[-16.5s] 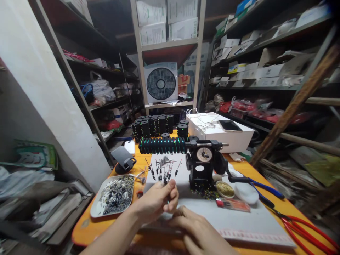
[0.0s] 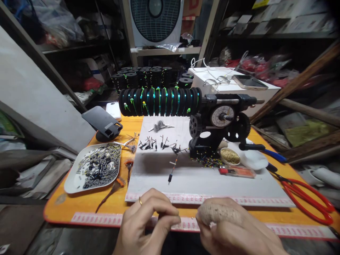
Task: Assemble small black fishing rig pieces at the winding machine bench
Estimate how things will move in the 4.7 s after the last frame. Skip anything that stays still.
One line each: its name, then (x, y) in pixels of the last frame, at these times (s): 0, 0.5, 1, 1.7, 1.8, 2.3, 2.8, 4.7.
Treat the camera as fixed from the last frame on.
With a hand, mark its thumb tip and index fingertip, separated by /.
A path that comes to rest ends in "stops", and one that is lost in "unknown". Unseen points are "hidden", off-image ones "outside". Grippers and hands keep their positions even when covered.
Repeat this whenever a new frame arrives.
small black fishing rig piece on a thin line: (171, 176) (178, 179) (181, 181) (173, 178) (172, 178) (181, 183) (178, 178) (174, 174)
left hand: (170, 212)/(175, 220) (179, 216)/(189, 216) (181, 208)/(182, 219) (180, 217)/(186, 218) (180, 217)/(186, 220) (180, 207)/(175, 218) (173, 212)/(177, 220) (177, 218)/(180, 220)

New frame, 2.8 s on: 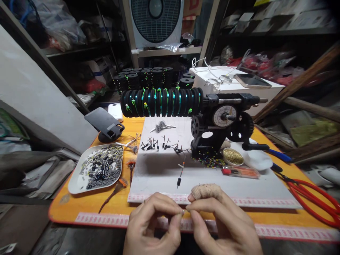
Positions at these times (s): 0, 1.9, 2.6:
small black fishing rig piece on a thin line: (180, 179) (176, 174) (180, 162)
left hand: (175, 213)/(179, 221) (180, 219)/(183, 221) (166, 196)/(172, 201)
right hand: (195, 211)/(189, 214) (196, 219)/(185, 215) (190, 201)/(184, 199)

